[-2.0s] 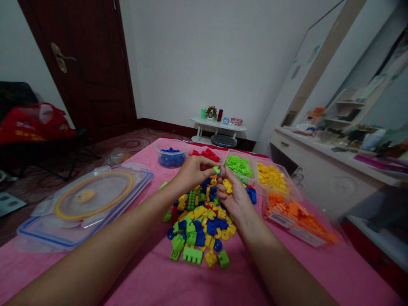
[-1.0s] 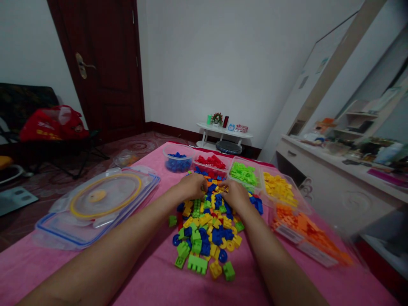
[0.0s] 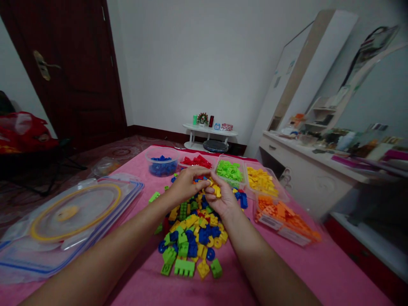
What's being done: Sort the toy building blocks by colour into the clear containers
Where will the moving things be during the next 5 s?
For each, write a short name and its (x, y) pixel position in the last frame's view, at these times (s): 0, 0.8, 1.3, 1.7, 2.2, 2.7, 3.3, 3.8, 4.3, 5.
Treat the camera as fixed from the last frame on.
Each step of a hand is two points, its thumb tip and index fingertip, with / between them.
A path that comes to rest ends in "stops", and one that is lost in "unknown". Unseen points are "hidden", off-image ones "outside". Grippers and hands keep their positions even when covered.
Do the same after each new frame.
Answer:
pile of mixed colour blocks: (194, 228) (194, 228) (190, 212) (194, 214) (195, 211) (195, 215) (192, 222) (194, 219) (194, 219) (189, 218)
left hand: (209, 183)/(216, 176) (204, 183)/(209, 182) (180, 174)/(183, 173) (180, 178)/(180, 176) (187, 175)/(187, 170) (191, 176)/(190, 173) (193, 183)/(191, 182) (190, 187)/(189, 188) (189, 187)/(189, 186) (187, 179)/(186, 186)
right hand: (213, 171)/(211, 175) (225, 197)/(220, 188) (186, 231)/(182, 228) (206, 187)/(205, 190) (205, 181)/(204, 178) (191, 183)/(194, 178) (225, 192)/(230, 184) (229, 189)/(227, 188) (228, 189)/(226, 188) (203, 181)/(200, 182)

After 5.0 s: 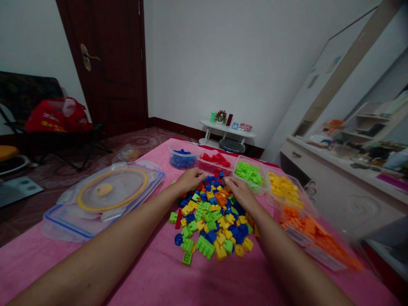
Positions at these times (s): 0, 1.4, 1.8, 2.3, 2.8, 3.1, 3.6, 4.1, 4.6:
pile of mixed colour blocks: (210, 214) (227, 222) stops
handful of blue blocks: hidden hidden (235, 190) (243, 187) hidden hidden hidden hidden hidden
handful of blue blocks: hidden hidden hidden hidden hidden hidden hidden (232, 192) (205, 156)
left hand: (207, 175)/(205, 182) (204, 184)/(206, 182) (232, 175)/(236, 164) (233, 183)/(240, 175) (197, 162)/(199, 153) (190, 159)/(188, 158) (199, 166)/(197, 165) (233, 177)/(239, 188) (204, 142)/(218, 149)
right hand: (224, 180)/(220, 180) (229, 203)/(230, 204) (237, 173)/(230, 176) (241, 171)/(238, 176) (251, 192)/(248, 187) (249, 203)/(248, 198) (246, 197)/(249, 196) (230, 179)/(228, 180) (240, 169)/(236, 172)

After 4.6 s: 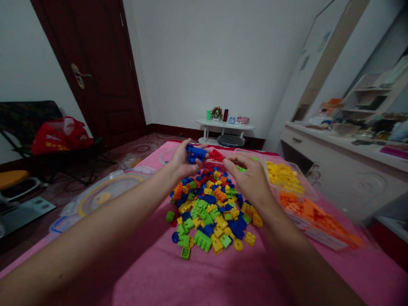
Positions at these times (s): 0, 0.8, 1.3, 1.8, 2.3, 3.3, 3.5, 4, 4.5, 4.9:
few small green blocks: hidden hidden (200, 175) (203, 172) (207, 168) hidden hidden hidden hidden hidden
handful of green blocks: hidden hidden hidden hidden (229, 175) (252, 151) hidden hidden hidden hidden
left hand: (193, 141)/(207, 145) (194, 186)/(199, 185) (208, 162)/(210, 174) (203, 216)/(204, 207) (205, 157)/(211, 160) (202, 154)/(204, 163) (206, 175)/(208, 175) (202, 204)/(203, 198) (205, 194)/(210, 189) (209, 189)/(209, 186)
right hand: (227, 161)/(224, 165) (232, 195)/(226, 189) (244, 173)/(241, 165) (231, 194)/(238, 194) (233, 164)/(223, 169) (255, 135)/(249, 144) (240, 149)/(242, 153) (221, 199)/(218, 197) (236, 219)/(226, 212) (231, 223)/(227, 213)

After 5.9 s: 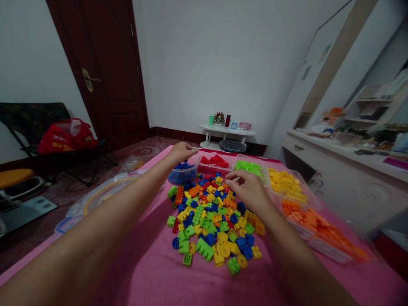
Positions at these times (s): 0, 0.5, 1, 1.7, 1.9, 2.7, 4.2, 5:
handful of blue blocks: hidden hidden hidden hidden (224, 191) (194, 152) hidden hidden
left hand: (199, 149)/(196, 152) (214, 210)/(220, 207) (204, 207)/(212, 211) (210, 208)/(220, 210) (215, 206)/(218, 208) (199, 144)/(202, 148) (218, 178)/(211, 177) (215, 185)/(214, 189)
right hand: (227, 181)/(224, 180) (223, 200)/(217, 193) (230, 198)/(223, 193) (223, 200)/(217, 194) (225, 195)/(221, 188) (230, 174)/(225, 172) (227, 179)/(220, 177) (220, 191)/(217, 187)

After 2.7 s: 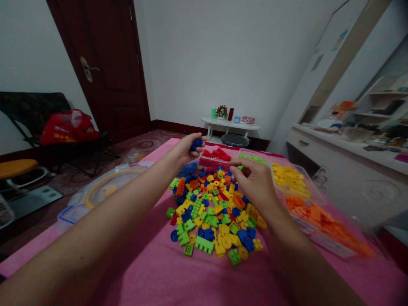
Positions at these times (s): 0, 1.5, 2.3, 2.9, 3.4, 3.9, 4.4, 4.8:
pile of mixed colour blocks: (213, 212) (213, 212) (213, 212) (218, 208) (222, 214) (227, 216) stops
left hand: (202, 136)/(205, 141) (220, 172)/(214, 171) (218, 179)/(216, 183) (180, 201)/(189, 183) (196, 193)/(206, 188) (221, 188)/(228, 185) (210, 209)/(218, 209) (211, 217)/(218, 208)
right hand: (234, 168)/(229, 166) (231, 173)/(223, 171) (224, 185)/(220, 181) (202, 211)/(198, 205) (231, 200)/(225, 190) (244, 197)/(235, 193) (231, 201)/(231, 199) (235, 198)/(237, 199)

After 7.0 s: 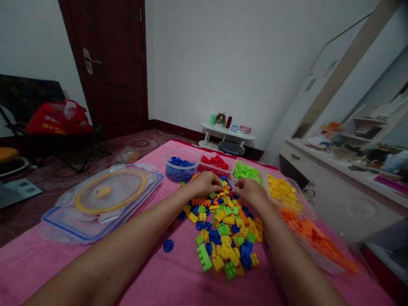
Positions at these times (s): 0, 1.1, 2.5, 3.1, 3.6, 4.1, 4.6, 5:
left hand: (220, 190)/(221, 189) (227, 184)/(228, 182) (222, 194)/(234, 190) (223, 191)/(222, 193) (222, 193)/(226, 191) unknown
right hand: (235, 190)/(236, 187) (236, 189)/(236, 184) (248, 218)/(242, 207) (247, 200)/(242, 198) (233, 201)/(232, 200) (233, 193)/(230, 193) (234, 188)/(232, 186) (231, 178)/(229, 171)

